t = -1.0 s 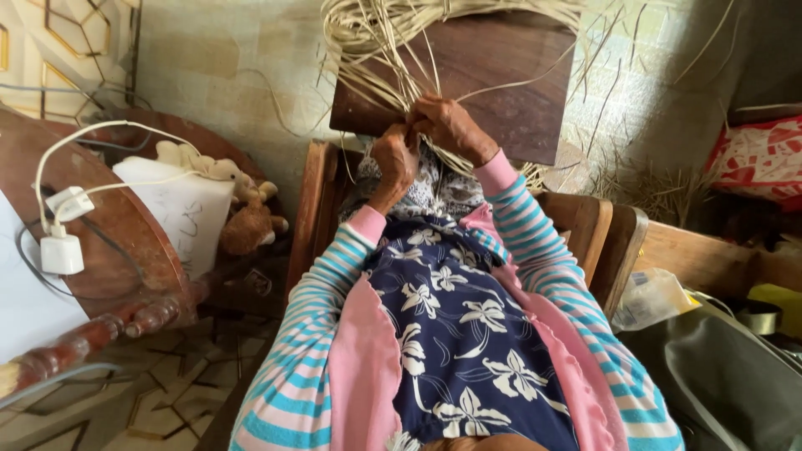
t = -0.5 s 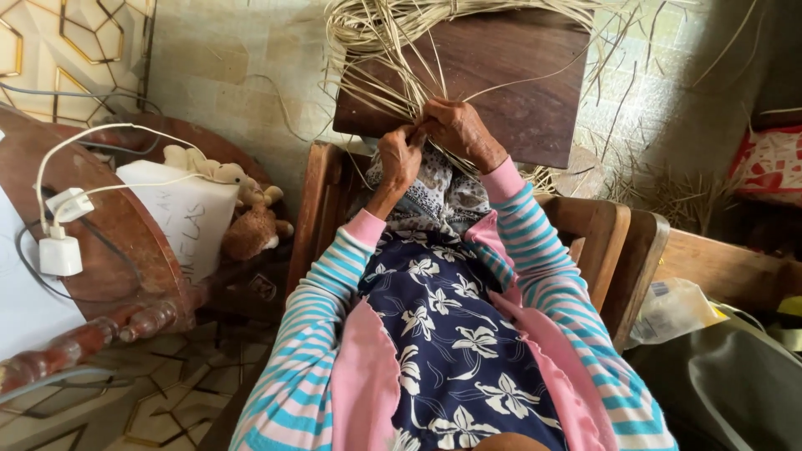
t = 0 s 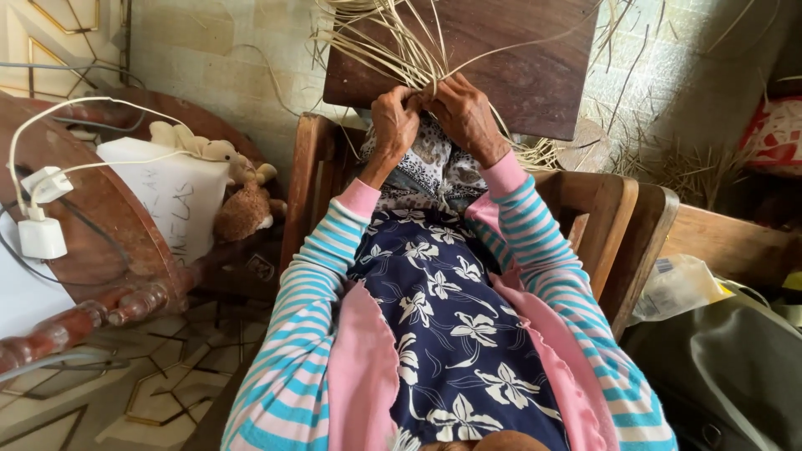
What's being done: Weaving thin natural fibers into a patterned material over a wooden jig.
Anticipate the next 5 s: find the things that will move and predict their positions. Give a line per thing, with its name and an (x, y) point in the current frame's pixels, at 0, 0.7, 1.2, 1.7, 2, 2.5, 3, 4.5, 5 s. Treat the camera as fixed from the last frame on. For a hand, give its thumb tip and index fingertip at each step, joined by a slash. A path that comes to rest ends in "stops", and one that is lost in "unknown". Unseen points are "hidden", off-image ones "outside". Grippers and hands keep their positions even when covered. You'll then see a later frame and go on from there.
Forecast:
right hand: (422, 99)/(429, 103) (448, 91)/(449, 95) (433, 120)/(434, 116) (426, 131)/(427, 126) (434, 126)/(428, 117) (433, 119)/(440, 123) (410, 91)/(409, 94) (433, 110)/(455, 117) (428, 98)/(444, 112)

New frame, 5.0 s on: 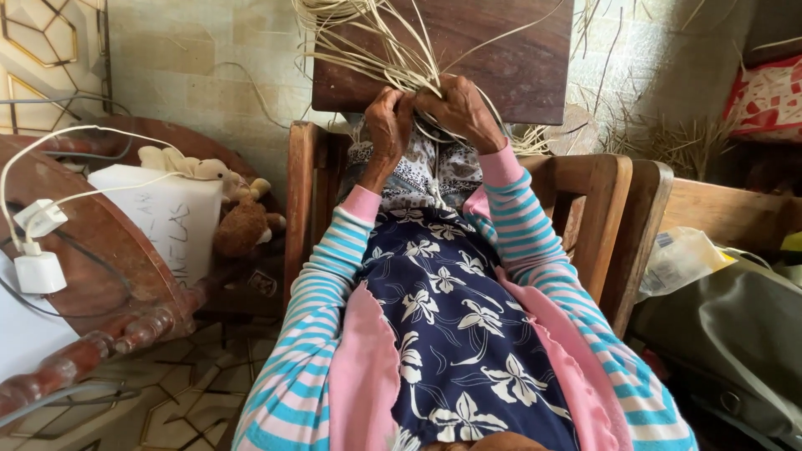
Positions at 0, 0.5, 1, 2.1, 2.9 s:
left hand: (411, 94)/(405, 108) (409, 95)/(411, 105) (421, 94)/(408, 91) (408, 94)/(397, 112) (416, 99)/(417, 89)
right hand: (416, 97)/(433, 110) (415, 78)/(424, 81) (415, 86)/(430, 94) (419, 106)/(450, 117) (414, 82)/(432, 100)

